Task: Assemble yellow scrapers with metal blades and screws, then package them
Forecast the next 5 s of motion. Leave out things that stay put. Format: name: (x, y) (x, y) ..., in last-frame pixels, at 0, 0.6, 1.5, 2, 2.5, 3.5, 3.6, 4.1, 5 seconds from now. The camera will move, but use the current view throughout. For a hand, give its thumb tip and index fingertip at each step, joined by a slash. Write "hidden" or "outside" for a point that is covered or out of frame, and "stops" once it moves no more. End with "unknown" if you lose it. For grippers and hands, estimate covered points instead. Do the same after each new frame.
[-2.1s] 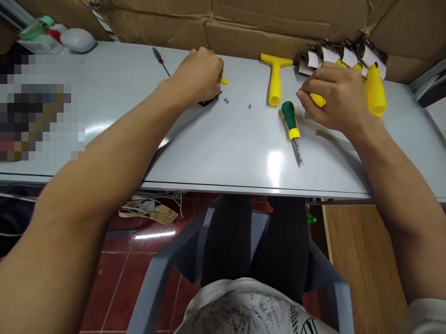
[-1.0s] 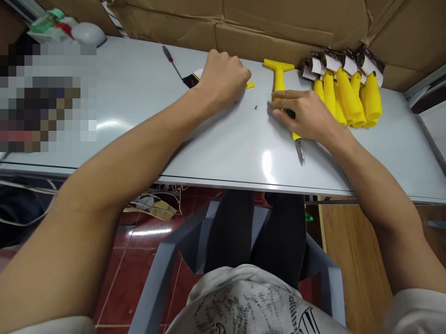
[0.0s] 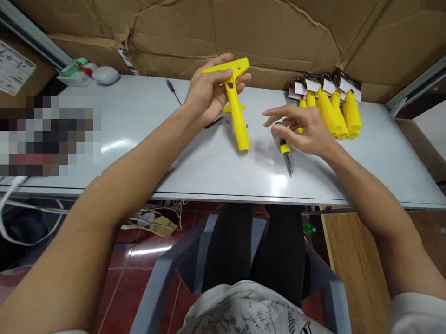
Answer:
yellow scraper handle: (234, 102) (231, 131) (268, 145) (245, 155) stops
metal scraper blade: hidden hidden (307, 147) (291, 132) (279, 130) (286, 113) (289, 113) (285, 117) (286, 127)
green and yellow screwdriver: (284, 147) (281, 129) (271, 111) stops
left hand: (232, 52)/(238, 57) (266, 112)/(264, 105) (265, 144)/(267, 142) (278, 125)/(269, 136) (277, 138)/(269, 143) (285, 136)/(266, 142) (287, 137)/(268, 145) (290, 137)/(269, 141) (277, 126)/(259, 117)
right hand: (268, 131)/(259, 124) (283, 128)/(278, 126) (297, 148)/(309, 148) (280, 119)/(293, 123) (271, 118)/(288, 127) (283, 119)/(279, 111) (278, 122)/(277, 118) (275, 116)/(279, 119) (273, 135)/(281, 117)

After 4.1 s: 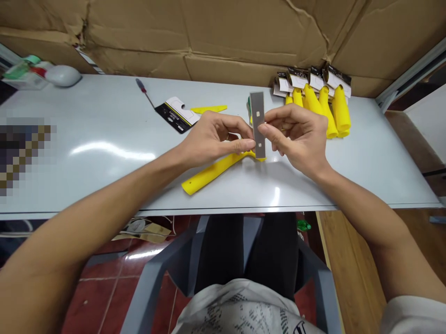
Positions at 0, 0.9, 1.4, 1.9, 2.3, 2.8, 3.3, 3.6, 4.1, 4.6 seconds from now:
yellow scraper handle: (222, 166) (222, 166) (236, 151) (237, 147) (236, 145) (239, 143) (231, 147) (178, 122) (160, 114) (187, 139)
metal scraper blade: (259, 125) (267, 130) (261, 143) (261, 130) (261, 131) (264, 132) (253, 137) (215, 84) (196, 67) (237, 106)
left hand: (270, 145)/(250, 147) (258, 130)/(240, 119) (244, 156)/(251, 132) (244, 150)/(253, 130) (244, 146)/(252, 132) (246, 146)/(258, 126) (270, 142)/(249, 136) (233, 88)/(216, 95) (209, 61)/(197, 75) (251, 102)/(238, 115)
right hand: (250, 122)/(259, 123) (257, 139)/(265, 119) (261, 150)/(261, 125) (252, 142)/(261, 127) (247, 137)/(259, 131) (246, 141)/(266, 135) (238, 145)/(255, 144) (253, 119)/(259, 136) (250, 118)/(256, 127) (233, 122)/(244, 120)

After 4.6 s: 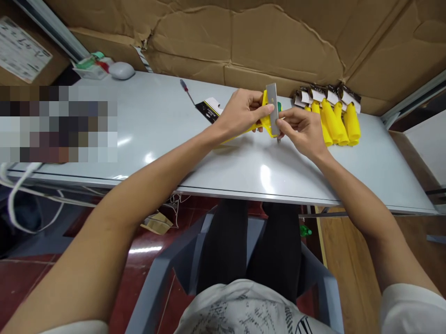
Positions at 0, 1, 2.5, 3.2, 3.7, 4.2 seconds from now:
yellow scraper handle: (249, 127) (222, 109) (234, 126) (236, 132) (238, 129) (243, 131)
metal scraper blade: (273, 109) (247, 73) (260, 109) (264, 112) (259, 102) (264, 100)
yellow blade cover plate: (241, 111) (241, 111) (299, 95) (280, 115) (269, 115) (267, 117)
left hand: (289, 107)/(271, 117) (261, 66)/(240, 81) (270, 112)/(257, 117) (271, 112)/(262, 118) (275, 108)/(261, 117) (278, 108)/(266, 122)
right hand: (270, 122)/(273, 122) (268, 112)/(268, 118) (291, 103)/(311, 72) (275, 108)/(280, 104) (265, 119)/(276, 87) (265, 120)/(270, 122)

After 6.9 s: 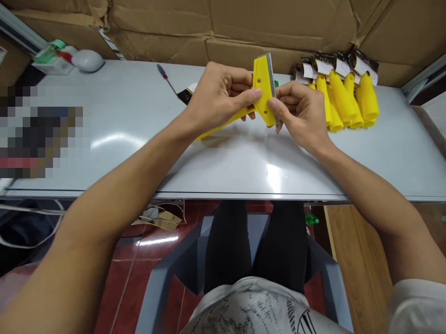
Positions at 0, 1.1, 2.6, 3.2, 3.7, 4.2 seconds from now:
yellow scraper handle: (236, 116) (209, 98) (254, 125) (251, 119) (215, 92) (195, 92)
metal scraper blade: (272, 87) (238, 47) (282, 109) (281, 116) (244, 55) (215, 41)
yellow blade cover plate: (263, 91) (232, 52) (274, 109) (273, 115) (235, 59) (209, 47)
left hand: (281, 96)/(264, 105) (246, 53)/(233, 68) (280, 123)/(260, 88) (280, 128)/(262, 98) (250, 69)/(227, 55) (227, 35)/(193, 41)
right hand: (262, 99)/(270, 106) (256, 123)/(249, 131) (258, 96)/(274, 107) (257, 102)/(278, 114) (276, 73)/(270, 104) (256, 131)/(245, 131)

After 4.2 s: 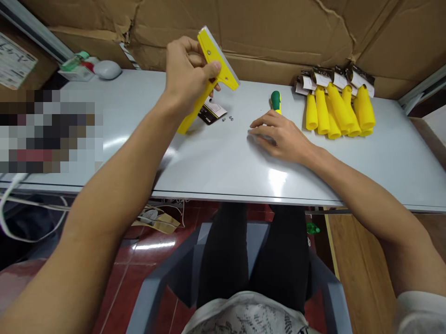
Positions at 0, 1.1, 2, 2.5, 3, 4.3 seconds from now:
yellow scraper handle: (201, 99) (201, 103) (228, 122) (232, 135) (258, 120) (257, 116)
metal scraper blade: (223, 56) (237, 76) (266, 92) (273, 109) stops
yellow blade cover plate: (217, 60) (231, 77) (257, 94) (265, 110) stops
small metal screw: hidden hidden (269, 97) (263, 106) hidden (264, 109)
left hand: (233, 51)/(203, 55) (238, 82)/(217, 68) (274, 105)/(249, 89) (287, 119)/(258, 107) (279, 115)/(264, 110) (286, 116)/(255, 111)
right hand: (257, 136)/(247, 136) (258, 131)/(247, 136) (266, 95)/(263, 98) (262, 105)/(265, 101) (262, 99)/(268, 101) (253, 101)/(263, 108)

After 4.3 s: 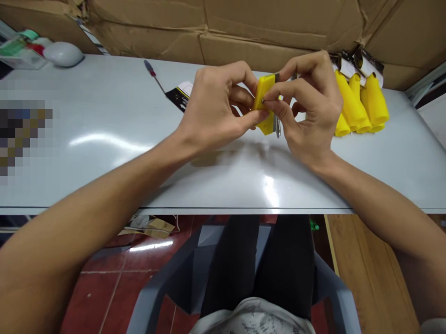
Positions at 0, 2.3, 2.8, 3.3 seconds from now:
yellow scraper handle: (255, 111) (218, 113) (218, 112) (218, 107)
metal scraper blade: (277, 100) (278, 129) (278, 130) (280, 115)
yellow blade cover plate: (266, 104) (272, 128) (272, 129) (272, 115)
green and yellow screwdriver: (277, 119) (303, 63) (314, 72) (324, 79)
small metal screw: (263, 102) hidden hidden (268, 124)
left hand: (293, 111)/(253, 105) (258, 131)/(261, 128) (257, 130)/(264, 128) (257, 126)/(264, 120)
right hand: (250, 91)/(262, 101) (283, 91)/outside unknown

